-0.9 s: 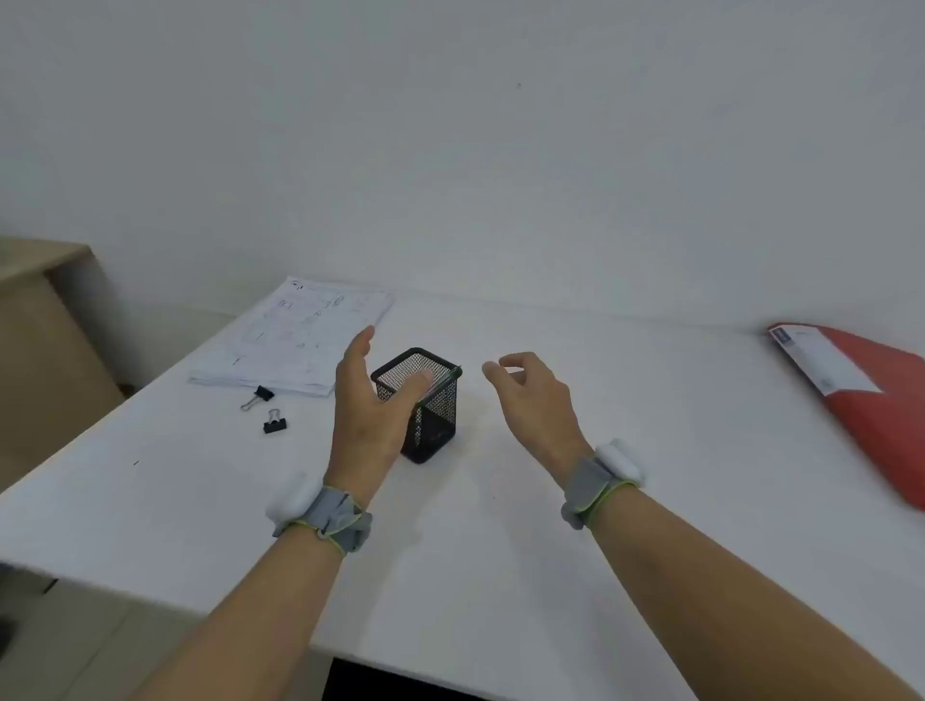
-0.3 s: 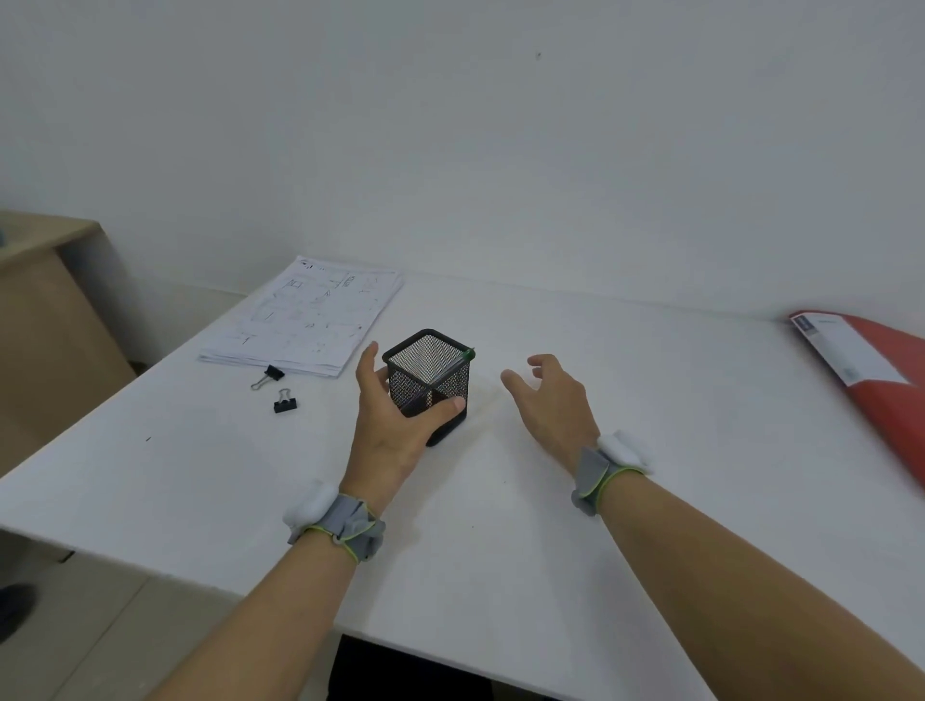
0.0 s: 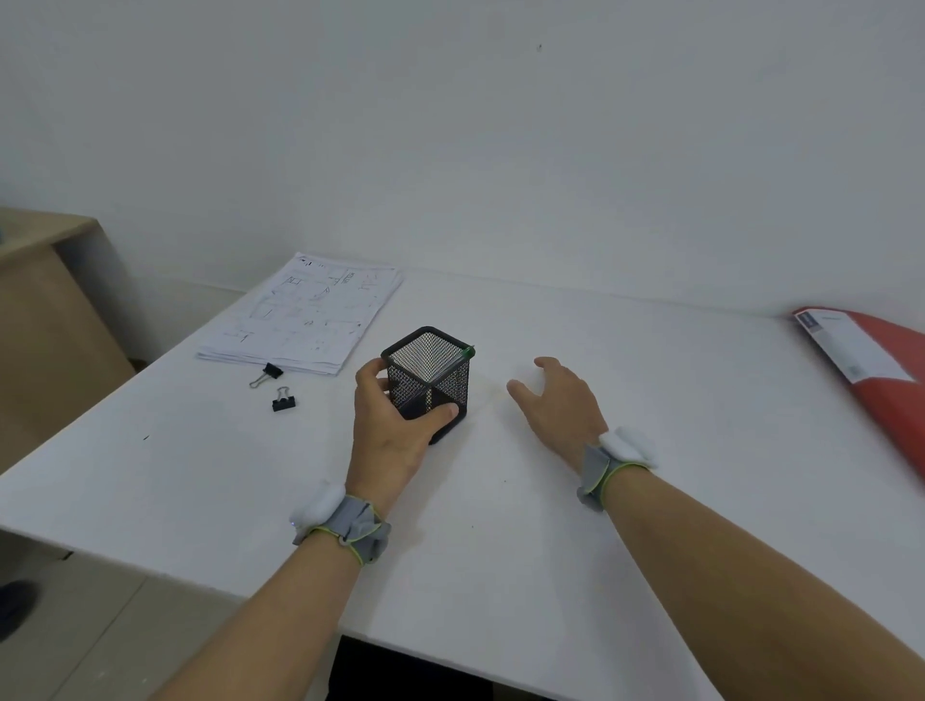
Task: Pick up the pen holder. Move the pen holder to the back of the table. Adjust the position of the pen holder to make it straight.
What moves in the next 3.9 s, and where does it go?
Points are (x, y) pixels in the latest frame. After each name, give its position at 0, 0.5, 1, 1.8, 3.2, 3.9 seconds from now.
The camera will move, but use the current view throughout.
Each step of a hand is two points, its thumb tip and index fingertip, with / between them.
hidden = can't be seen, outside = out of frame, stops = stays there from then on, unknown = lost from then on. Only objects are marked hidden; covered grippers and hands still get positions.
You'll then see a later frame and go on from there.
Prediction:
black mesh pen holder: (429, 383) (435, 371) (461, 330) (486, 276) (503, 273) (505, 271)
left hand: (453, 409)/(396, 360) (456, 395)/(405, 351) (476, 348)/(438, 304) (486, 292)/(484, 252) (497, 300)/(464, 279) (528, 289)/(490, 273)

